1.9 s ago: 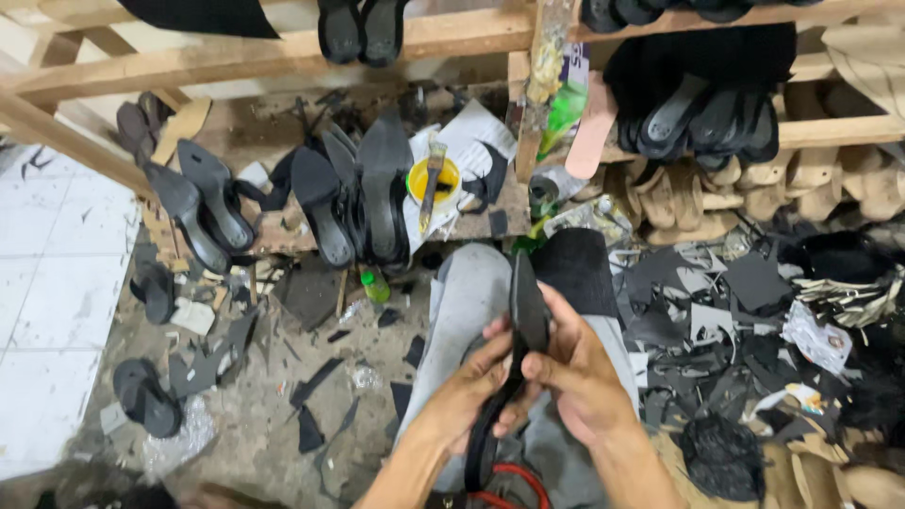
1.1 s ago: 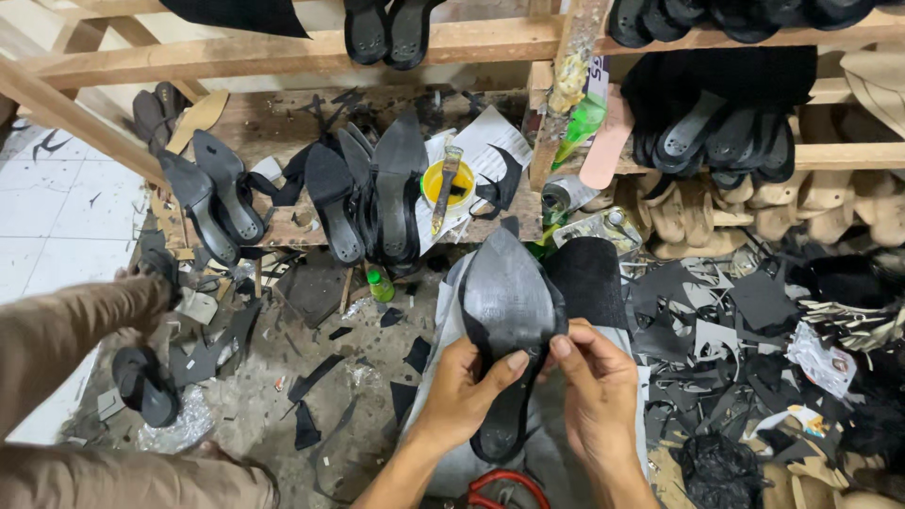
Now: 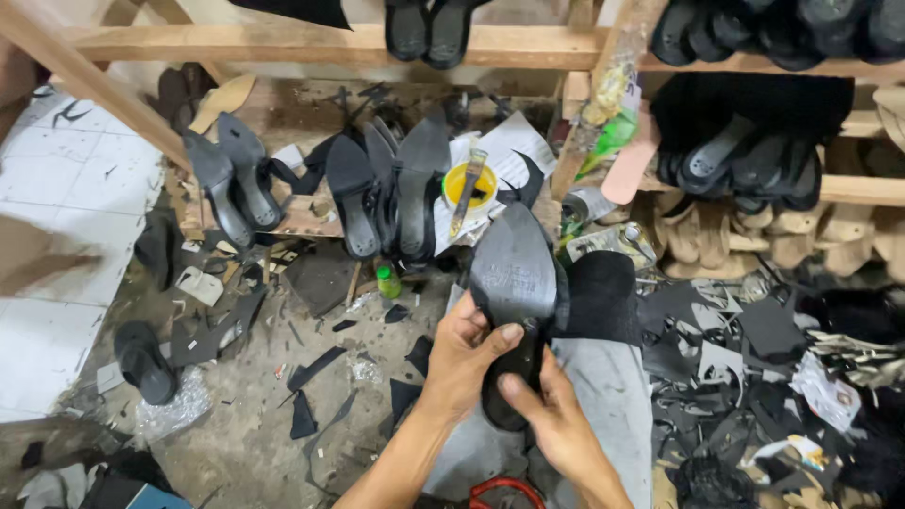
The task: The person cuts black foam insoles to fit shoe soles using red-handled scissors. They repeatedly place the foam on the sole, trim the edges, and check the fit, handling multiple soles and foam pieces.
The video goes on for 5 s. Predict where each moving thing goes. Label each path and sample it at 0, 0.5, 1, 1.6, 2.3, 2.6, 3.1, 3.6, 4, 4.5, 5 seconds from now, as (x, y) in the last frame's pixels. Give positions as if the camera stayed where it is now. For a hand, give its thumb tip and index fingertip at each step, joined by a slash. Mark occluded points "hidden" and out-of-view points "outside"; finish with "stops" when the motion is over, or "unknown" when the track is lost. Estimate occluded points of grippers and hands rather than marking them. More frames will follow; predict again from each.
black pointed shoe sole with foam covering: (513, 311) (527, 338) (509, 331) (590, 323) (756, 151) (740, 157) stops
black foam piece: (601, 297) (601, 297) (601, 297) (601, 297) (601, 297) (601, 297) (601, 297) (601, 297) (587, 299) (599, 318) (615, 316)
left hand: (518, 327)/(507, 272) (473, 323)/(477, 304) (496, 332)/(499, 307) (540, 236)/(540, 238) (531, 258)/(542, 250) (541, 277)/(548, 264) (527, 383)/(547, 368) (513, 348)/(521, 318) (576, 309)/(575, 283) (572, 354)/(565, 290) (491, 319)/(472, 278)
right hand: (519, 368)/(518, 332) (538, 387)/(522, 361) (534, 399)/(513, 361) (599, 388)/(606, 330) (719, 185)/(799, 143) (576, 313)/(594, 273) (602, 310)/(620, 273) (602, 307)/(615, 273) (612, 308)/(626, 275) (634, 344)/(594, 322) (670, 321)/(657, 295)

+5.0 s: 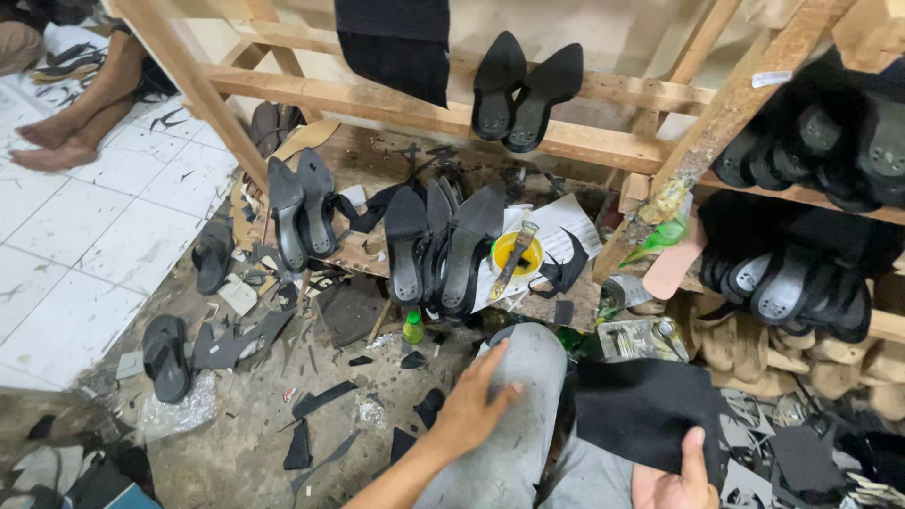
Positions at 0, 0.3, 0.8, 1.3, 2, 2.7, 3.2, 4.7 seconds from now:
black foam piece: (643, 413) (637, 413) (635, 415) (630, 416) (621, 415) (800, 488) (754, 460) (668, 411)
black pointed shoe sole: (496, 86) (496, 86) (507, 68) (506, 58) (455, 48) (658, 439) (659, 493) (659, 493)
left hand: (516, 388)/(503, 342) (479, 250)/(482, 220) (531, 90)/(514, 56) (534, 81)/(524, 46) (480, 96)/(489, 63) outside/(649, 468) (623, 433)/(634, 400) (593, 411)/(605, 339)
right hand: (700, 430)/(688, 399) (695, 433)/(682, 406) (687, 417)/(665, 406) (676, 435)/(670, 410) (665, 430)/(657, 410) outside/(870, 497) outside/(814, 455) (696, 446)/(709, 418)

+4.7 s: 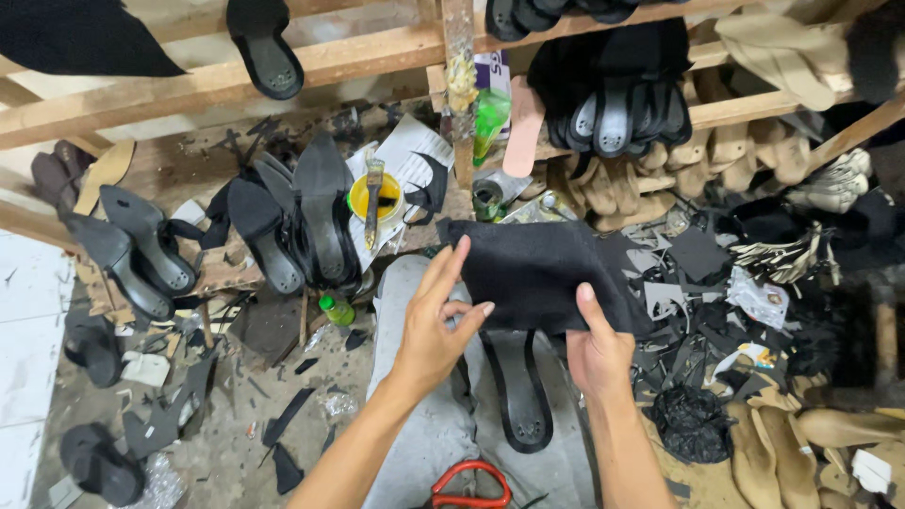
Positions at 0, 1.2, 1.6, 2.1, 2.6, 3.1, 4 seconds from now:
black foam piece: (540, 276) (511, 285) (511, 286) (508, 287) (511, 287) (509, 292) (532, 276)
black pointed shoe sole: (515, 361) (515, 361) (515, 361) (515, 361) (515, 361) (490, 359) (497, 323)
left hand: (488, 307)/(466, 239) (466, 331)/(437, 266) (467, 332)/(438, 267) (464, 336)/(432, 268) (477, 326)/(411, 266) (482, 339)/(445, 282) (502, 337)/(514, 335)
right hand: (582, 291)/(587, 263) (553, 291)/(560, 267) (555, 289)/(559, 270) (552, 292)/(557, 270) (548, 296)/(553, 271) (518, 328)/(532, 302) (558, 217)/(631, 156)

